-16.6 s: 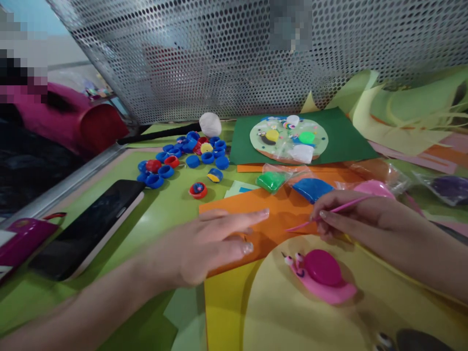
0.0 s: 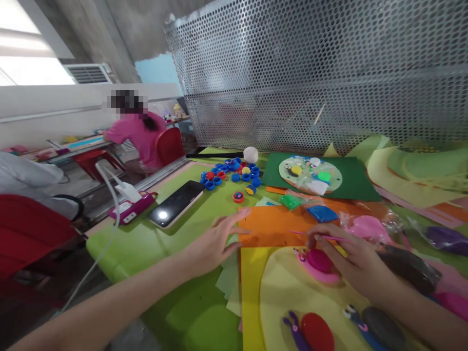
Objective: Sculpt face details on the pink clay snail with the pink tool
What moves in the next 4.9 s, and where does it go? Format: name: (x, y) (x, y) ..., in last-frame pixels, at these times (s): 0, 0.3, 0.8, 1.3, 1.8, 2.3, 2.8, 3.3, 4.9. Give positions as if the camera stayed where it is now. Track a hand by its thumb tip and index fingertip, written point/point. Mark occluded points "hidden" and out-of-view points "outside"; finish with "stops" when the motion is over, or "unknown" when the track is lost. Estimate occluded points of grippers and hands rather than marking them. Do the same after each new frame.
left hand: (241, 243)/(250, 213) (239, 244)/(254, 220) (198, 255)/(208, 216) unknown
right hand: (316, 235)/(309, 242) (318, 238)/(310, 243) (316, 238)/(309, 243) (318, 241)/(309, 245) (317, 241)/(309, 244) (316, 240)/(309, 244) (317, 238)/(310, 245) (322, 228)/(312, 239) (323, 229)/(317, 245)

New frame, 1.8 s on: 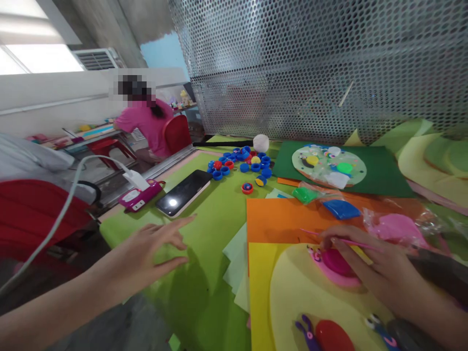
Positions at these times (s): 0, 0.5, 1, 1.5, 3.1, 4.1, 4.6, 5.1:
pink plastic sculpting tool: (339, 240) (340, 239) (344, 239) (350, 228) (351, 229) hidden hidden (371, 242)
left hand: (179, 250)/(191, 214) (163, 262)/(193, 250) (278, 214)/(297, 192) (286, 226)/(318, 208) (297, 232)/(323, 231) (308, 232)/(287, 193) (312, 243)/(273, 188) (310, 245)/(278, 189)
right hand: (335, 240)/(324, 241) (335, 239)/(325, 242) (336, 236)/(326, 243) (341, 225)/(328, 236) (342, 226)/(334, 244) unknown

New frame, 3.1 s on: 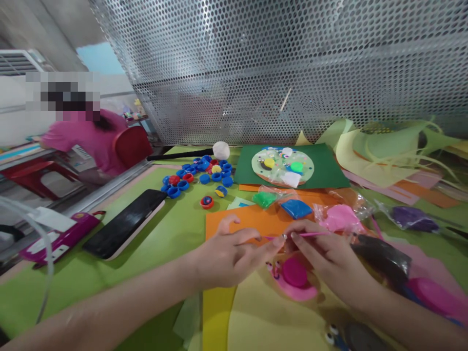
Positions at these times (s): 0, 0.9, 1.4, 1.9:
pink plastic sculpting tool: (302, 235) hidden hidden (311, 257)
left hand: (254, 250)/(279, 242) (256, 255)/(241, 207) (260, 268)/(228, 203) (258, 271)/(232, 203)

